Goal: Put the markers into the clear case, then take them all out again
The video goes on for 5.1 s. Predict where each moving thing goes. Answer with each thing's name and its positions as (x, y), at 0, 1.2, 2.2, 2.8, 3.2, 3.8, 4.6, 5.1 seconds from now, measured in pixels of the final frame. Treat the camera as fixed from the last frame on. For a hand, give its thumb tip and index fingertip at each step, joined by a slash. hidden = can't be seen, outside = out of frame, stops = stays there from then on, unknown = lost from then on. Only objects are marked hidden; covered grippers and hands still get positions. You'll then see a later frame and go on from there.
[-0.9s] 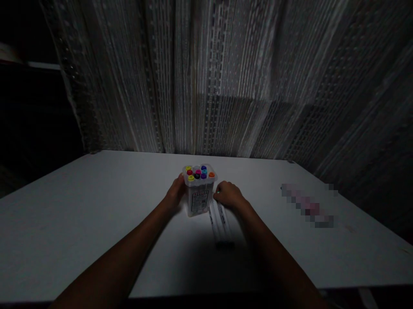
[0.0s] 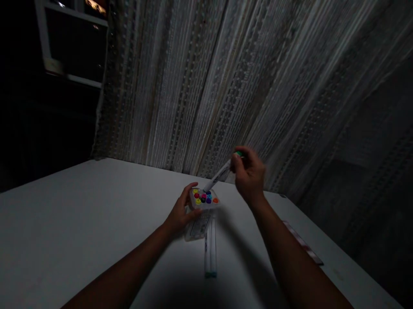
clear plastic marker case: (200, 216) (205, 213) (221, 210) (225, 207) (230, 203) stops
white marker with light blue cap: (214, 248) (215, 251) (215, 232) (203, 218) (205, 213) (209, 212) (208, 213) (205, 206)
bunch of colored markers: (201, 210) (205, 208) (217, 204) (221, 201) (223, 196) stops
left hand: (202, 208)/(197, 184) (206, 210)/(200, 187) (201, 200)/(192, 180) (201, 196)/(198, 184) (195, 195)/(193, 203) (210, 214)/(204, 220) (209, 217)/(206, 221) (203, 204)/(200, 206)
right hand: (235, 154)/(233, 150) (208, 217)/(210, 218) (224, 203)/(219, 203) (226, 206)/(224, 204) (230, 201)/(228, 205) (229, 200)/(228, 205) (225, 203)/(224, 206) (223, 203)/(224, 207)

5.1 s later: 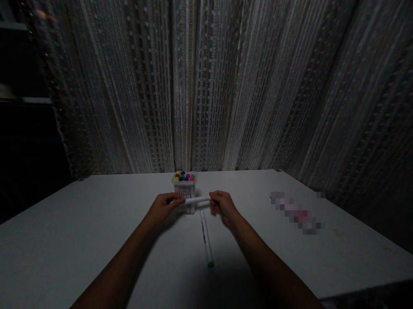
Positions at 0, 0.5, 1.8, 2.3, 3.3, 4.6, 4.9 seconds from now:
left hand: (184, 200)/(183, 203) (186, 201)/(186, 201) (196, 209)/(198, 214) (196, 208)/(198, 215) (196, 199)/(199, 202) (194, 207)/(195, 207) (193, 208)/(194, 207)
right hand: (209, 193)/(212, 197) (204, 200)/(205, 202) (193, 207)/(193, 206) (191, 205)/(194, 207) (192, 192)/(196, 198) (193, 198)/(192, 204) (193, 199)/(192, 205)

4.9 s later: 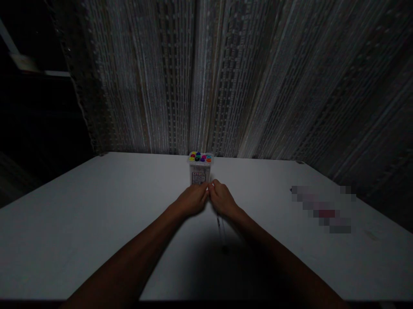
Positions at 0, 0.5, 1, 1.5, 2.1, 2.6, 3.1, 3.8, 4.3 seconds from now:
clear plastic marker case: (201, 171) (201, 171) (201, 171) (201, 171) (201, 171) (201, 171) (201, 169) (203, 180) (198, 185)
white marker with light blue cap: hidden hidden hidden hidden (212, 185) (213, 181) (223, 171) (213, 149) (208, 154)
bunch of colored markers: (201, 167) (201, 167) (201, 167) (201, 167) (201, 167) (201, 167) (200, 164) (202, 174) (198, 180)
left hand: (209, 192)/(209, 191) (208, 192)/(210, 192) (209, 192)/(211, 193) (209, 192)/(209, 194) (213, 188)/(213, 190) (214, 183)/(216, 181) (201, 172)/(202, 164) (204, 170)/(198, 157) (199, 168)/(201, 156)
right hand: (209, 183)/(207, 189) (209, 184)/(208, 190) (210, 184)/(208, 191) (209, 184)/(207, 191) (212, 179)/(214, 188) (215, 173)/(216, 177) (235, 158)/(235, 166) (211, 139)/(214, 148) (204, 156)/(203, 151)

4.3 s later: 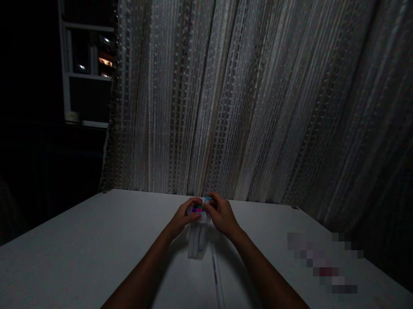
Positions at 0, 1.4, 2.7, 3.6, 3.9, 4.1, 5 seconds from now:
white marker with green cap: (218, 278) (218, 278) (226, 280) (232, 206) (226, 194) (215, 196) (205, 207)
right hand: (204, 204)/(204, 198) (205, 211)/(206, 213) (215, 247)/(213, 242) (247, 189)/(248, 191) (237, 181)/(239, 181) (220, 185)/(219, 181) (205, 207)/(203, 208)

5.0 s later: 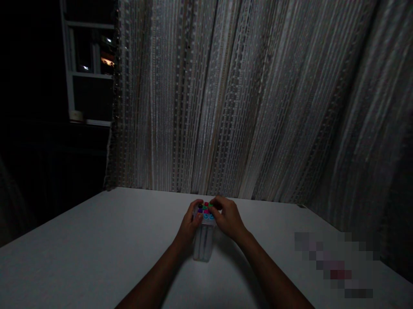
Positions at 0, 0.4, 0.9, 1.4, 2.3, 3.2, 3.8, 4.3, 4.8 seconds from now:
clear plastic marker case: (205, 234) (205, 235) (206, 236) (211, 234) (206, 231) (210, 224) (212, 223) (216, 221) (216, 222)
left hand: (202, 211)/(203, 202) (202, 212)/(204, 202) (195, 207)/(202, 203) (210, 219)/(207, 203) (208, 215)/(201, 203) (187, 208)/(196, 209) (185, 209)/(190, 211) (184, 210)/(189, 212) (193, 211)/(196, 214)
right hand: (210, 206)/(209, 208) (214, 205)/(212, 212) (214, 217)/(215, 205) (215, 222)/(215, 208) (201, 250)/(203, 228) (223, 210)/(227, 205) (228, 209)/(231, 203) (231, 208)/(235, 203) (233, 208)/(236, 204)

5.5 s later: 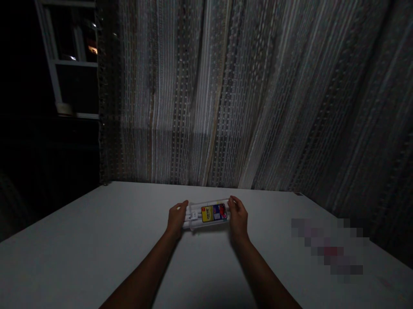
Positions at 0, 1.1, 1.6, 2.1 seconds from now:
clear plastic marker case: (210, 214) (219, 214) (223, 213) (227, 212)
bunch of colored markers: (197, 215) (194, 214) (188, 215) (187, 221)
left hand: (190, 200)/(190, 206) (185, 202)/(184, 208) (177, 202)/(178, 208) (176, 204)/(174, 206)
right hand: (230, 198)/(229, 196) (238, 202)/(234, 202) unknown

